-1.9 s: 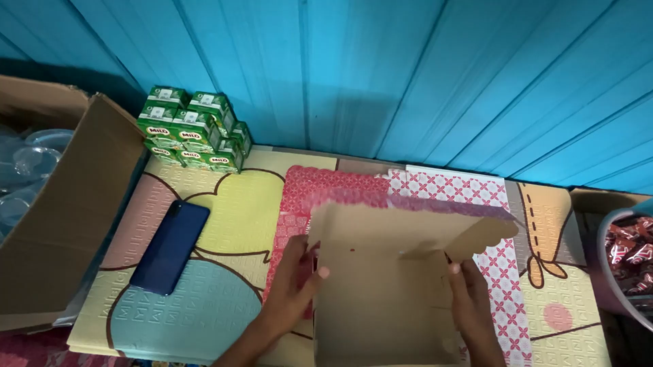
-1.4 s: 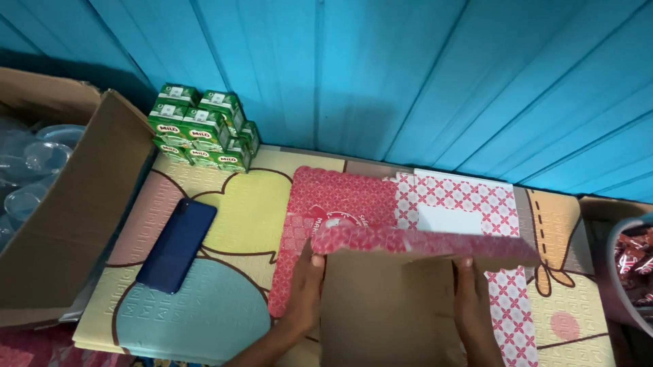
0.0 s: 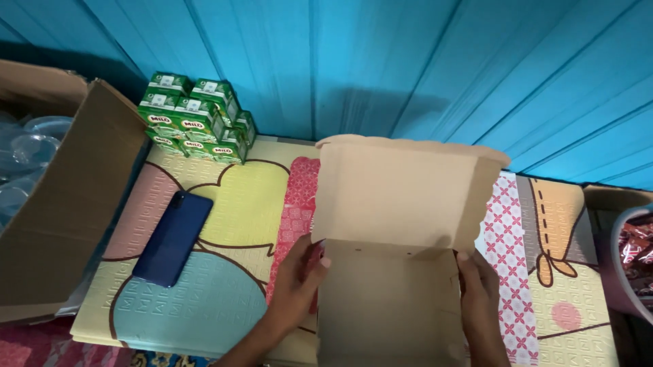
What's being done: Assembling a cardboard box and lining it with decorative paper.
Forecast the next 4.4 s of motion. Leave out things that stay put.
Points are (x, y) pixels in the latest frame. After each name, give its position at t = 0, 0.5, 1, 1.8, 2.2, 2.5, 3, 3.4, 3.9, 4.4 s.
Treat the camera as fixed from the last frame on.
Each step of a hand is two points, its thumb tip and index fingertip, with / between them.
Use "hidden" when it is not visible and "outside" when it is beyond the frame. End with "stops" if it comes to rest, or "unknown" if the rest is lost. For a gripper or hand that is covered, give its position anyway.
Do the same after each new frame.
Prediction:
pink patterned cardboard box with lid: (391, 255) (395, 254) (399, 256) (391, 249) (392, 245) stops
left hand: (327, 265)/(330, 237) (329, 268)/(335, 244) (333, 267)/(338, 238) (326, 256)/(328, 232) (323, 256)/(323, 233) (322, 263)/(314, 228) (326, 263)/(311, 227) (318, 259)/(305, 230) (313, 260)/(309, 247) (310, 262)/(312, 258)
right hand: (463, 260)/(447, 248) (464, 259)/(454, 247) (464, 264)/(455, 248) (503, 289)/(552, 256) (378, 280)/(380, 272) (340, 250)/(341, 257) (342, 246)/(350, 268) (349, 245)/(352, 253) (355, 255)/(356, 265) (355, 255)/(354, 257)

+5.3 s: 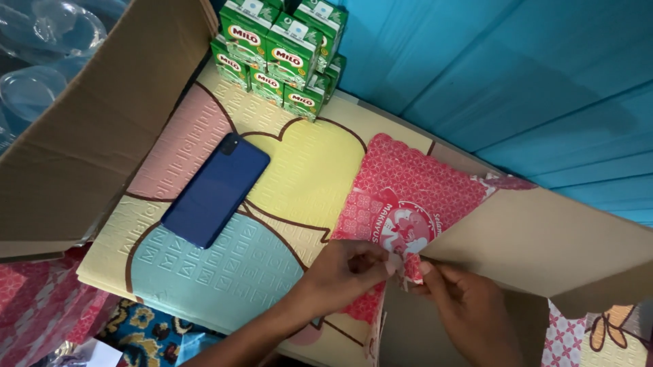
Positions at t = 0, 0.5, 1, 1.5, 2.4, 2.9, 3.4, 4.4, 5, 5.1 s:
pink patterned cardboard box with lid: (507, 285) (502, 277) (501, 277) (502, 282) (503, 280) (503, 280) (504, 284) (493, 285) (476, 270) (473, 270)
left hand: (391, 269)/(391, 271) (383, 276)/(389, 271) (383, 276)/(390, 270) (391, 276)/(395, 272) (396, 275)/(400, 272) (389, 278)/(388, 271) (396, 281)/(394, 274) (402, 282)/(405, 276) (405, 272)/(362, 271) (408, 269)/(373, 265)
right hand: (427, 275)/(418, 278) (424, 272)/(416, 269) (424, 279)/(413, 267) (424, 278)/(414, 268) (425, 278)/(415, 268) (424, 279)/(415, 271) (418, 279)/(413, 266) (412, 292)/(410, 267) outside/(427, 347) outside/(434, 357)

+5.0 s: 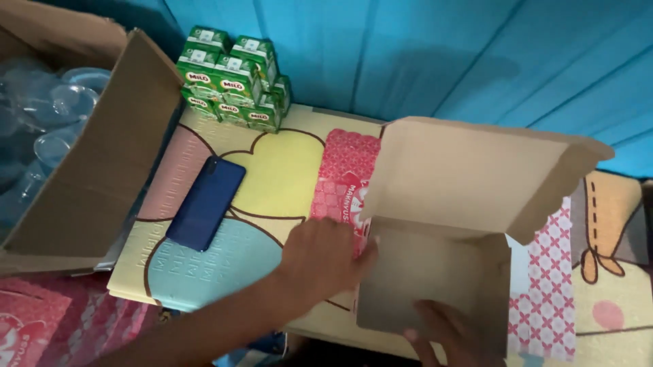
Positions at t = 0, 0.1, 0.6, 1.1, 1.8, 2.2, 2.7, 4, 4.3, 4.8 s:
pink patterned cardboard box with lid: (441, 230) (441, 231) (443, 235) (442, 238) (435, 230) (441, 226) (438, 223) (427, 225) (423, 224) (419, 223)
left hand: (369, 242)/(335, 250) (373, 240)/(347, 244) (372, 237)/(357, 255) (383, 276)/(365, 249) (376, 265)/(352, 253) (502, 270)/(483, 275) (508, 256)/(486, 272) (493, 262)/(478, 268) (493, 260)/(480, 269) (485, 264)/(482, 262)
right hand: (411, 337)/(419, 312) (413, 350)/(427, 320) (426, 358)/(426, 346) (445, 366)/(444, 350) (430, 360)/(432, 347) (433, 366)/(437, 350) (425, 362)/(429, 350) (492, 278)/(471, 283) (490, 281)/(470, 280) (486, 283)/(467, 277)

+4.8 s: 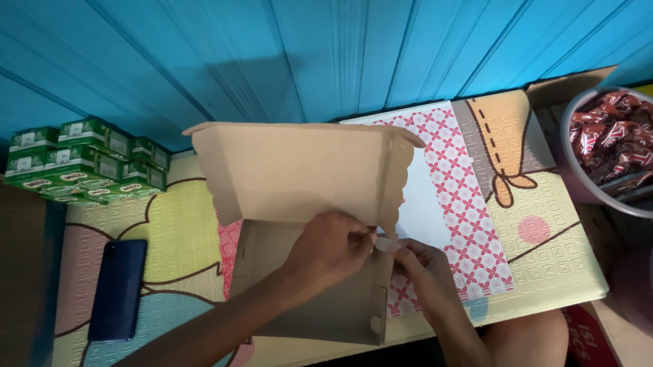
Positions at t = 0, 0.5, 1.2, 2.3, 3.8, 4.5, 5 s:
left hand: (366, 243)/(370, 240) (367, 244)/(366, 246) (366, 243)/(361, 247) (363, 251)/(371, 252) (375, 261)/(384, 247) (357, 297)/(369, 240) (239, 297)/(222, 271)
right hand: (397, 252)/(383, 252) (385, 245)/(382, 259) (386, 246)/(384, 263) (385, 248)/(385, 264) (392, 255)/(388, 263) (386, 266)/(386, 250) (371, 252)/(387, 238)

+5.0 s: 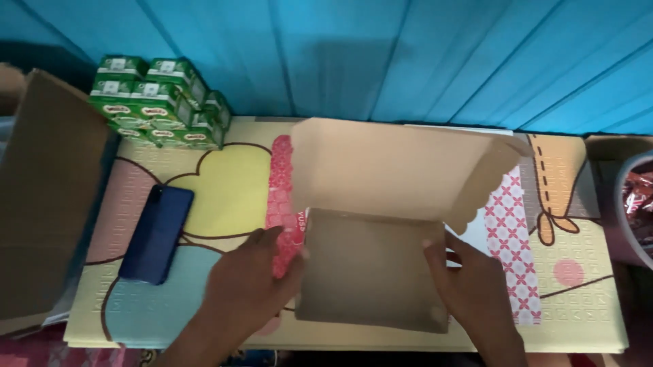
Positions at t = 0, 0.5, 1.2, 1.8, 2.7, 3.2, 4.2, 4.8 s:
pink patterned cardboard box with lid: (377, 221) (372, 220) (376, 224) (377, 222) (373, 221) (380, 211) (344, 203) (460, 231)
left hand: (301, 261)/(282, 233) (302, 244)/(303, 231) (314, 253)/(306, 225) (303, 239)/(305, 223) (288, 272)/(270, 221) (293, 184)/(307, 134) (336, 127)/(340, 128) (312, 248)/(316, 236)
right hand: (428, 249)/(438, 241) (435, 241)/(440, 257) (425, 247)/(433, 247) (435, 237)/(445, 262) (453, 289)/(463, 265) (381, 336)/(385, 312) unknown

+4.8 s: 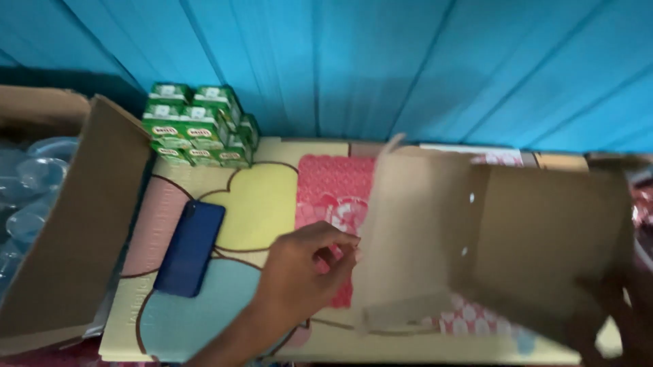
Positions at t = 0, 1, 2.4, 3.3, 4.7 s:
pink patterned cardboard box with lid: (480, 245) (444, 220) (443, 212) stops
left hand: (350, 258)/(354, 246) (381, 305)/(384, 295) (403, 311)/(405, 302) (402, 313)/(406, 302) (397, 308)/(405, 297)
right hand: (590, 310)/(585, 276) (492, 274)/(481, 263) (418, 342)/(419, 331) (417, 319)/(409, 327) (417, 318)/(406, 325)

